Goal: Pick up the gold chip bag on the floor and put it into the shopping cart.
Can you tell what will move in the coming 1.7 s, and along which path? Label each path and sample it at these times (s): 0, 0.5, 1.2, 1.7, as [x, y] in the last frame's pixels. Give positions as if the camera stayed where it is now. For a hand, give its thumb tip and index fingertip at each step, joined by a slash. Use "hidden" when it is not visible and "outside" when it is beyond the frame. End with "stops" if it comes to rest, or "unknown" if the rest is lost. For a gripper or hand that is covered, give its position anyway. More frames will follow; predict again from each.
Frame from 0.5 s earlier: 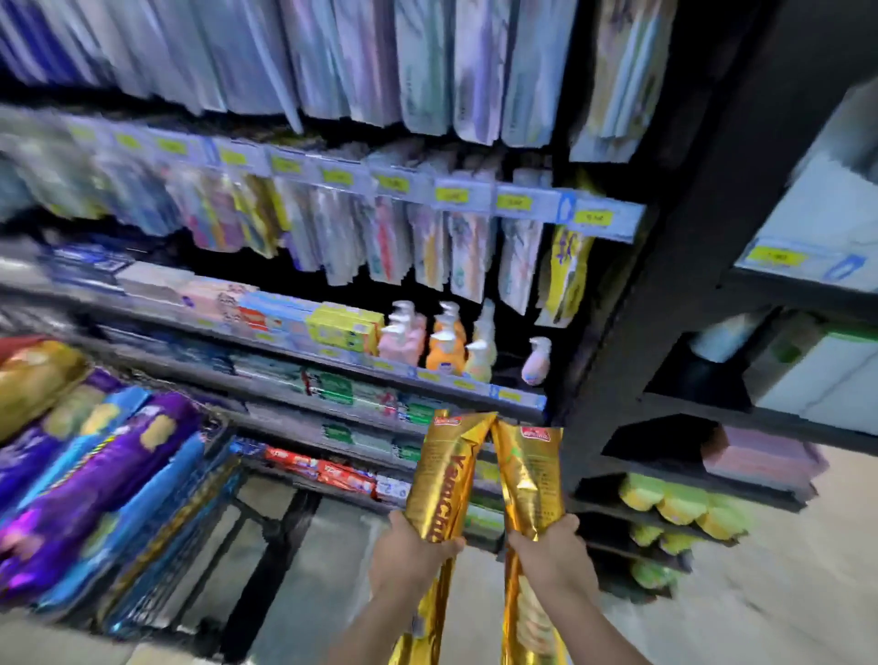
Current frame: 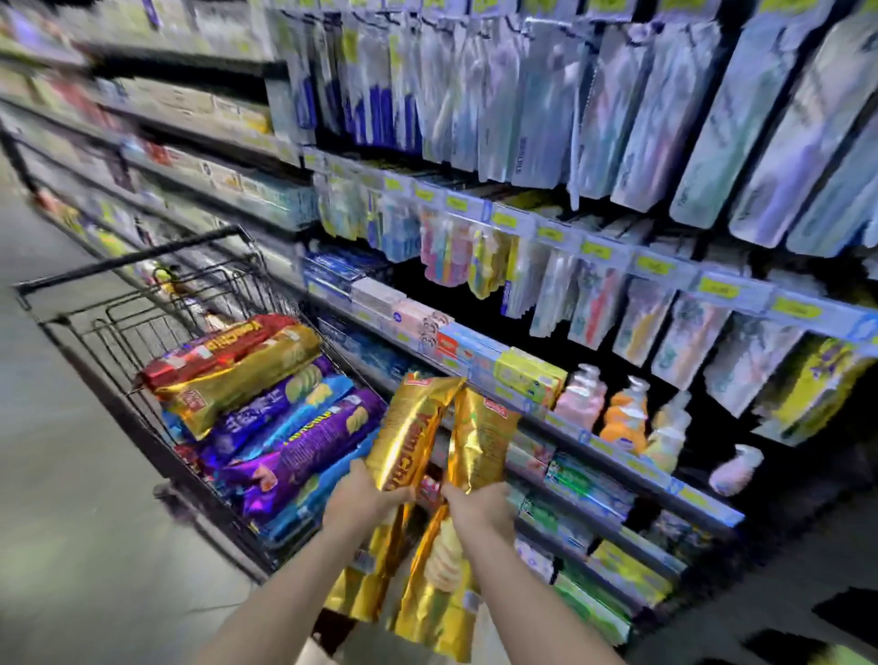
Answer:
gold chip bag: [391, 487] [267, 413] [274, 383] [259, 385]
gold chip bag: [460, 521] [315, 433] [301, 405] [288, 417]
left hand: [414, 486]/[372, 476] [285, 408]/[247, 402] [281, 382]/[260, 374] [271, 379]/[272, 361]
right hand: [444, 482]/[488, 494] [307, 405]/[347, 418] [292, 384]/[325, 404] [282, 390]/[324, 406]

